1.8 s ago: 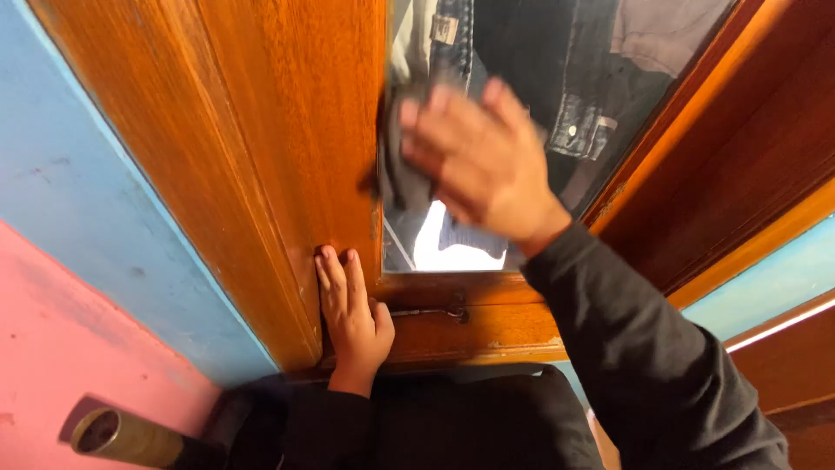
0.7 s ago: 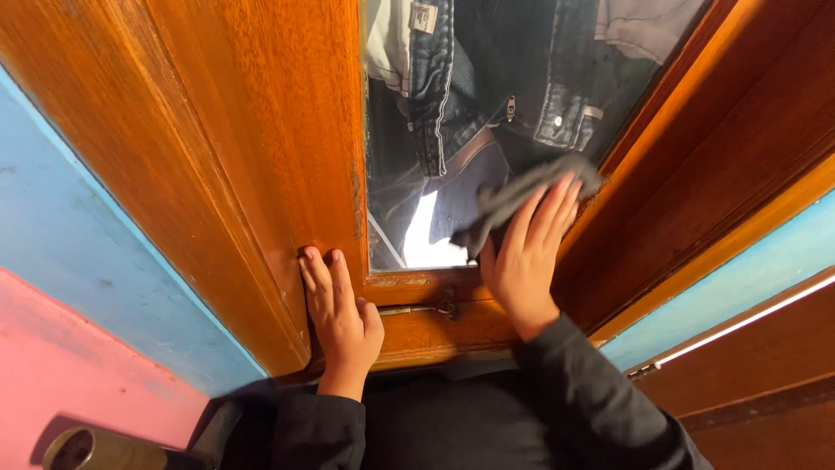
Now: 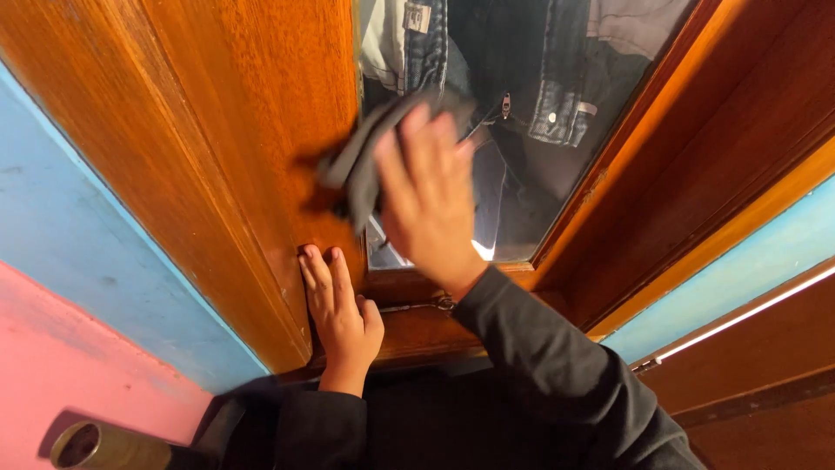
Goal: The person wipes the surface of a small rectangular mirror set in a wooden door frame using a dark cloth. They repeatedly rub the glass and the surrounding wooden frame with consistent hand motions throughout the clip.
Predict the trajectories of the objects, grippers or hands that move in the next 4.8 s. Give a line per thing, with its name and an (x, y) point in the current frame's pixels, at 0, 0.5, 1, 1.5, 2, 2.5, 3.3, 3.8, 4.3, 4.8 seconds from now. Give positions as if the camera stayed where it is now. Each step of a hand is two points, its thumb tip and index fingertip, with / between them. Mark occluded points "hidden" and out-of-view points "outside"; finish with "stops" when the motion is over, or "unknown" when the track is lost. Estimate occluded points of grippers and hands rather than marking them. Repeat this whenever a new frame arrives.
dark gray cloth: (381, 150) (546, 173) (373, 210) (523, 191) (305, 141) (378, 309) (457, 333) (397, 326) (496, 312) (388, 286)
left hand: (352, 299)/(333, 248) (356, 304)/(337, 250) (353, 304)/(336, 252) (355, 307)/(340, 254) (337, 343)/(312, 304) (349, 345)/(321, 301) (346, 324)/(327, 273) (345, 314)/(332, 274) (336, 327)/(321, 277) (341, 333)/(302, 288)
right hand: (393, 182)/(380, 136) (540, 198)/(552, 152) (393, 231)/(362, 201) (513, 206)/(541, 164) (324, 194)/(283, 117) (346, 349)/(337, 335) (456, 351)/(431, 330) (391, 352)/(365, 333) (519, 310)/(479, 291) (368, 319)/(363, 315)

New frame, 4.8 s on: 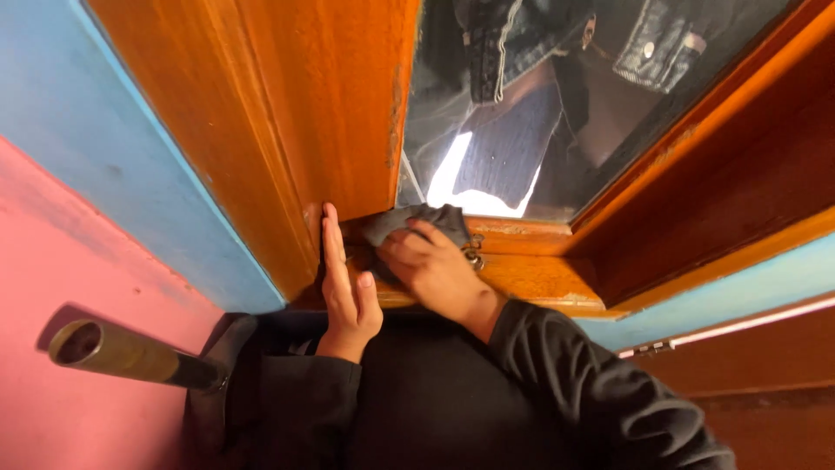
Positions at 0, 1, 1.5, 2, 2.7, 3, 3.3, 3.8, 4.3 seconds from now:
dark gray cloth: (415, 230) (429, 233) (610, 236) (521, 259) (516, 258) (568, 254) (771, 174) (621, 260) outside
left hand: (363, 271)/(326, 217) (376, 264)/(359, 211) (401, 245)/(364, 195) (404, 230)/(368, 185) (399, 228)/(370, 182) (396, 229)/(368, 183) (394, 229)/(367, 185) stops
right hand: (390, 260)/(384, 256) (398, 253)/(388, 252) (609, 267)/(610, 251) (504, 277)/(499, 261) (504, 270)/(496, 256) (572, 271)/(560, 266) (722, 192)/(713, 182) (596, 291)/(589, 262) outside

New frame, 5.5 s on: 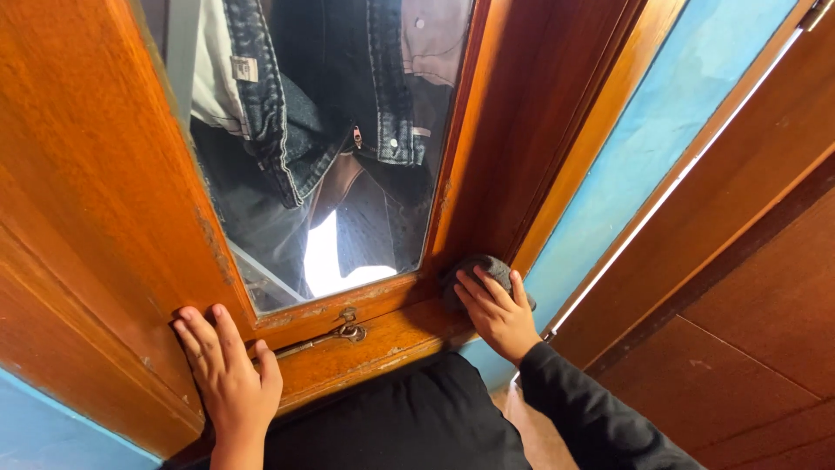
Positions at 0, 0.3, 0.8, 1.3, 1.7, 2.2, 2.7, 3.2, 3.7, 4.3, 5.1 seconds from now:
dark gray cloth: (475, 278) (519, 138) (437, 247) (484, 136) (445, 230) (373, 332) (264, 359) (426, 319) (225, 302) (221, 332) (198, 374)
left hand: (256, 345)/(217, 308) (256, 348)/(215, 312) (255, 346)/(216, 309) (255, 347)/(216, 310) (258, 345)/(219, 310) (244, 360)/(208, 315) (229, 375)/(208, 317) (236, 370)/(210, 322) (250, 405)/(187, 369) outside/(97, 453) outside
right hand: (474, 299)/(456, 285) (521, 148)/(502, 112) (438, 266)/(437, 233) (503, 167)/(470, 139) (446, 270)/(438, 228) (369, 368)/(360, 350) (282, 396)/(249, 399) (444, 323)/(427, 318) (223, 336)/(175, 320) (277, 305)/(217, 308) (229, 378)/(179, 327)

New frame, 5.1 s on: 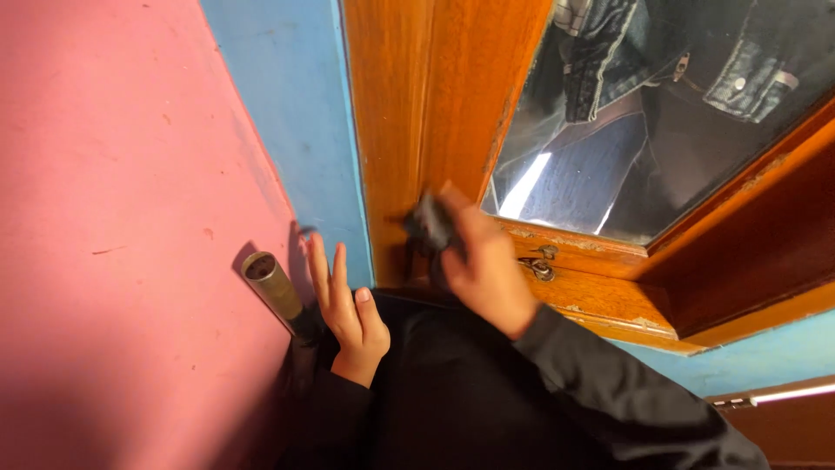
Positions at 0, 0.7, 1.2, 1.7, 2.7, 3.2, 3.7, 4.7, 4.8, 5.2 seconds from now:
dark gray cloth: (434, 232) (426, 256) (481, 43) (460, 214) (504, 197) (597, 58) (711, 167) (503, 185) (504, 189) (696, 204)
left hand: (358, 287)/(338, 243) (357, 267)/(327, 219) (438, 248)/(421, 206) (435, 257)/(415, 221) (470, 257)/(451, 210) (469, 202)/(449, 171) (476, 204)/(447, 167) (469, 205)/(450, 167) (456, 204)/(450, 167) (455, 205)/(451, 168)
right hand: (451, 248)/(439, 189) (437, 287)/(419, 284) (476, 123)/(444, 94) (448, 231)/(440, 230) (530, 214)/(515, 213) (533, 109)/(551, 52) (680, 193)/(723, 163) (479, 221)/(476, 185) (491, 219)/(477, 196) (676, 220)/(708, 180)

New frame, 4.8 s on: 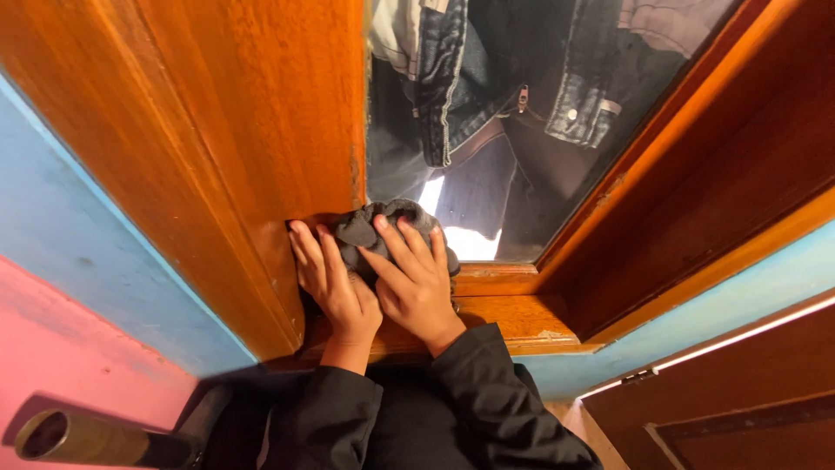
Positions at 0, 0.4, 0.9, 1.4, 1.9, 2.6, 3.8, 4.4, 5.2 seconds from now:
dark gray cloth: (389, 235) (566, 226) (412, 235) (516, 183) (465, 226) (392, 237) (373, 137) (411, 224) (627, 149)
right hand: (382, 268)/(360, 248) (554, 241)/(570, 203) (402, 263)/(387, 254) (482, 204)/(502, 164) (457, 239)/(474, 202) (389, 258)/(369, 227) (400, 159)/(363, 132) (420, 250)/(420, 208) (619, 169)/(678, 146)

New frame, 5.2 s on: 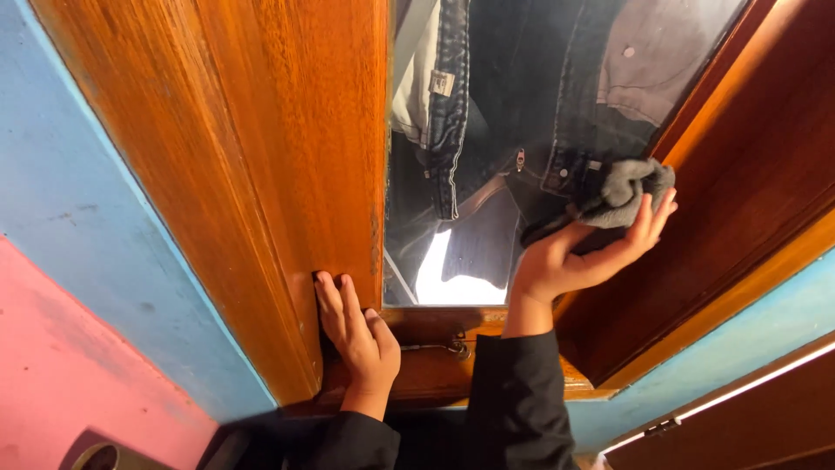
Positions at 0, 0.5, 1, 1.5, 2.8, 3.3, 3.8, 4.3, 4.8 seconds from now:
dark gray cloth: (611, 198) (417, 240) (394, 273) (546, 257) (493, 231) (433, 229) (520, 109) (416, 314) (438, 132)
left hand: (364, 310)/(345, 275) (367, 310)/(346, 276) (357, 316)/(350, 281) (362, 309)/(344, 272) (360, 316)/(338, 280) (362, 319)/(341, 283) (363, 317)/(339, 283) (360, 335)/(341, 284) (362, 321)/(342, 284)
right hand: (606, 215)/(652, 196) (416, 276)/(421, 234) (406, 290)/(400, 253) (532, 277)/(582, 248) (473, 258)/(514, 218) (436, 252)/(448, 203) (509, 148)/(559, 69) (409, 336)/(383, 317) (443, 157)/(406, 109)

